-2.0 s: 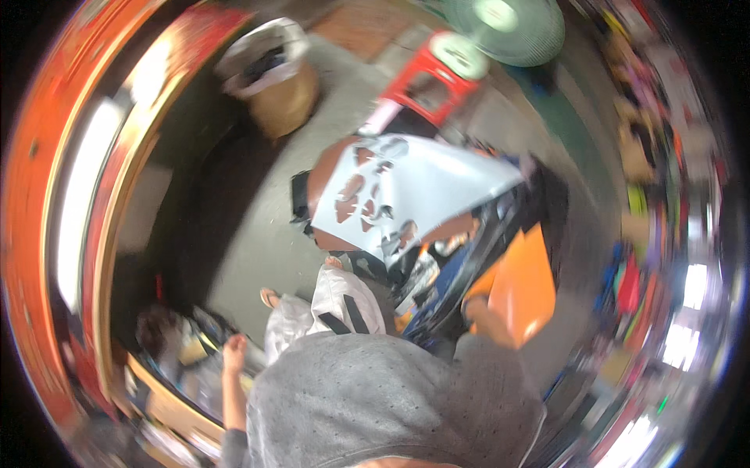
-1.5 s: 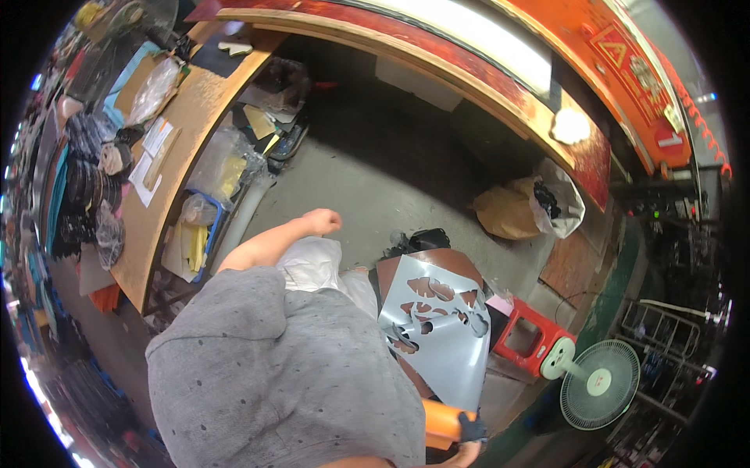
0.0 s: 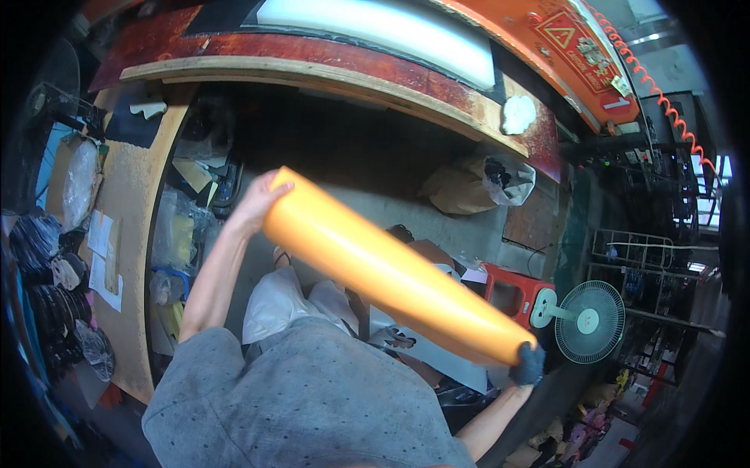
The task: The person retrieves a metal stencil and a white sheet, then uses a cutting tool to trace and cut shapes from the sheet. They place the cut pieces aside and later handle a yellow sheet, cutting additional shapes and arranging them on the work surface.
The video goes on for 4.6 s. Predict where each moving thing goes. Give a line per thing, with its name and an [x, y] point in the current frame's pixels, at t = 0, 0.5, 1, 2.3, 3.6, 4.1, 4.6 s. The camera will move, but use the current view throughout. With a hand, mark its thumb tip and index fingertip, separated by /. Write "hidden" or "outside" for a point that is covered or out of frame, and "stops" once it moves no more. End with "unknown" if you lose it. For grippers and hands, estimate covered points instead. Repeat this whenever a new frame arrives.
orange sheet: [396, 271] [373, 126] [338, 125] [361, 87] [383, 80] [363, 49] [362, 64]
left hand: [293, 184]/[295, 177] [224, 108]/[224, 89] [231, 88]/[235, 74] [231, 95]/[233, 100] outside unknown
right hand: [526, 345]/[523, 335] [499, 266]/[494, 250] [451, 231]/[459, 218] [483, 108]/[483, 108] [467, 105]/[479, 105] [462, 113]/[470, 112] [459, 107]/[470, 108]

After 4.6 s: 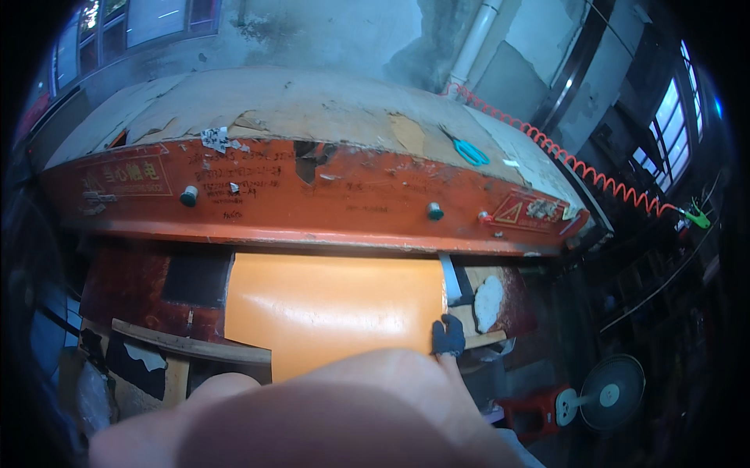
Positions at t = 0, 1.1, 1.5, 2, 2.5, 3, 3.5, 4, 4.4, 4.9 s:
orange sheet: [337, 307] [341, 326] [335, 326] [341, 320] [350, 313] [353, 296] [357, 279] [359, 276] [353, 269] [353, 269]
white-backed metal cutting die: [487, 303] [487, 303] [487, 303] [487, 303] [487, 303] [487, 303] [487, 303] [487, 303] [490, 284] [488, 293]
red sliding press table with wooden rail: [176, 314] [176, 314] [176, 314] [176, 314] [176, 314] [176, 314] [176, 314] [176, 314] [176, 314] [339, 302]
left hand: outside [245, 332]/[243, 322] [228, 318]/[215, 314] [242, 286]/[236, 282] [240, 318]/[241, 315] [288, 309]/[281, 317] [284, 288]/[275, 280] [288, 289]/[280, 276] [283, 338]/[278, 341] [285, 342]/[280, 347]
right hand: [435, 324]/[445, 318] [436, 317]/[451, 309] [439, 316]/[445, 316] [444, 291]/[447, 296] [449, 317]/[452, 315] [447, 296]/[449, 291] [439, 279]/[449, 273] [437, 269]/[448, 265] [467, 286]/[488, 284] [474, 295]/[498, 289]

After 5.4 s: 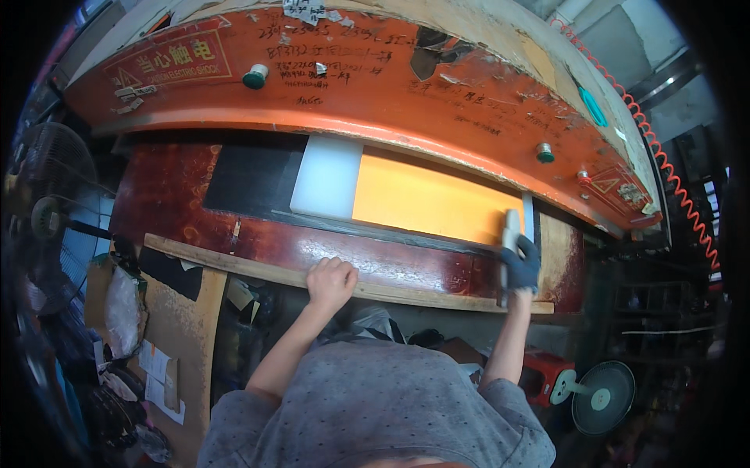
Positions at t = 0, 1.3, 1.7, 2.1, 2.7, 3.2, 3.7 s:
white-backed metal cutting die: [510, 246] [407, 166] [407, 166] [407, 166] [407, 166] [407, 166] [409, 111]
red sliding press table with wooden rail: [357, 257] [345, 238] [396, 205] [443, 201] [419, 194] [370, 199] [354, 216]
left hand: [352, 271]/[348, 274] [366, 257]/[359, 258] [360, 229]/[356, 218] [359, 220]/[357, 190] [372, 224]/[361, 189] [373, 240]/[361, 215] [373, 231]/[365, 235]
right hand: [501, 249]/[517, 236] [460, 195]/[457, 197] [534, 170]/[529, 172] [432, 314]/[432, 312] [428, 331]/[425, 332] [464, 249]/[456, 253] [387, 128]/[420, 112]

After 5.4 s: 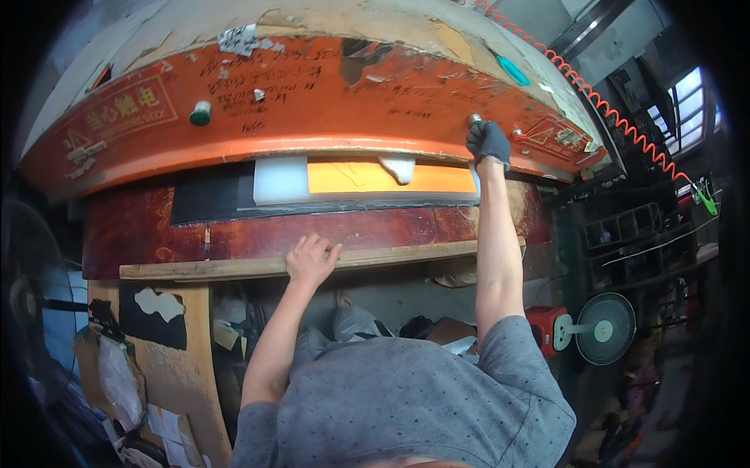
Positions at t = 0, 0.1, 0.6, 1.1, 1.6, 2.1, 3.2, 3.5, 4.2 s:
white-backed metal cutting die: [398, 168] [398, 168] [398, 168] [398, 168] [398, 168] [400, 212] [458, 172] [465, 192] [445, 169]
red sliding press table with wooden rail: [340, 229] [345, 224] [356, 220] [345, 216] [334, 272] [320, 327] [292, 291] [340, 283] [342, 281]
left hand: [337, 248]/[327, 253] [332, 240]/[321, 246] [323, 235]/[312, 241] [324, 244]/[314, 246] [329, 300]/[322, 304] [343, 348]/[338, 351] [369, 313]/[365, 313] [347, 286]/[340, 290] [345, 281]/[338, 286]
right hand: [485, 128]/[479, 132] [483, 143]/[475, 147] [430, 233]/[434, 235] [428, 240]/[431, 239] [432, 239]/[447, 230] [385, 234]/[411, 211] [432, 180]/[447, 160] [465, 177]/[485, 176] [430, 181]/[450, 166]

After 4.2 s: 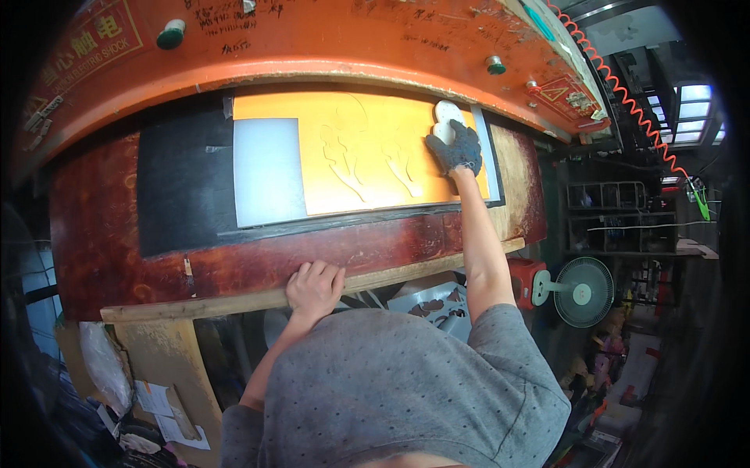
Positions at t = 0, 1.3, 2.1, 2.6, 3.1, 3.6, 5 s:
orange sheet: [369, 150] [369, 150] [369, 150] [369, 150] [369, 150] [369, 150] [368, 218]
white-backed metal cutting die: [449, 129] hidden [458, 189] [464, 210] [511, 227] [517, 247] [514, 260]
red sliding press table with wooden rail: [328, 248] [348, 203] [349, 278] [349, 332] [299, 370] stops
left hand: [341, 269]/[335, 275] [320, 215]/[310, 219] [337, 296]/[329, 289] [352, 342]/[344, 343] [343, 359]/[341, 360] [324, 351]/[317, 344] [306, 310]/[299, 302]
right hand: [431, 142]/[453, 124] [404, 207]/[408, 208] [411, 275]/[415, 264] [445, 220]/[484, 195] [508, 227]/[502, 207] [498, 244]/[510, 228] [481, 232]/[483, 226]

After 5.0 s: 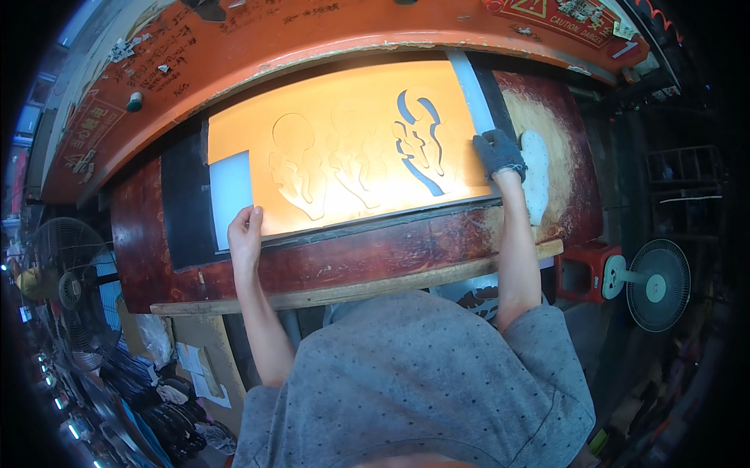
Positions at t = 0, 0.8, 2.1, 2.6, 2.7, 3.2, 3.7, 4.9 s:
orange sheet: [352, 143] [290, 182] [326, 176] [301, 174] [297, 169] [315, 168] [327, 158] [327, 158]
bunch of orange cut-out shapes: hidden [360, 211] [481, 120] [288, 209] [276, 222] [321, 141] [216, 135] [189, 246]
left hand: [257, 208]/[261, 207] [340, 256]/[342, 235] [397, 248]/[412, 230] [302, 259]/[307, 245] [302, 257]/[306, 241] [307, 255]/[314, 243] [302, 277]/[313, 267] [184, 262]/[192, 264]
right hand: [475, 140]/[486, 139] [360, 248]/[342, 223] [502, 136]/[490, 122] [321, 219]/[306, 198] [313, 251]/[298, 237] [362, 130]/[352, 126] [205, 128]/[215, 121] [293, 227]/[285, 214]

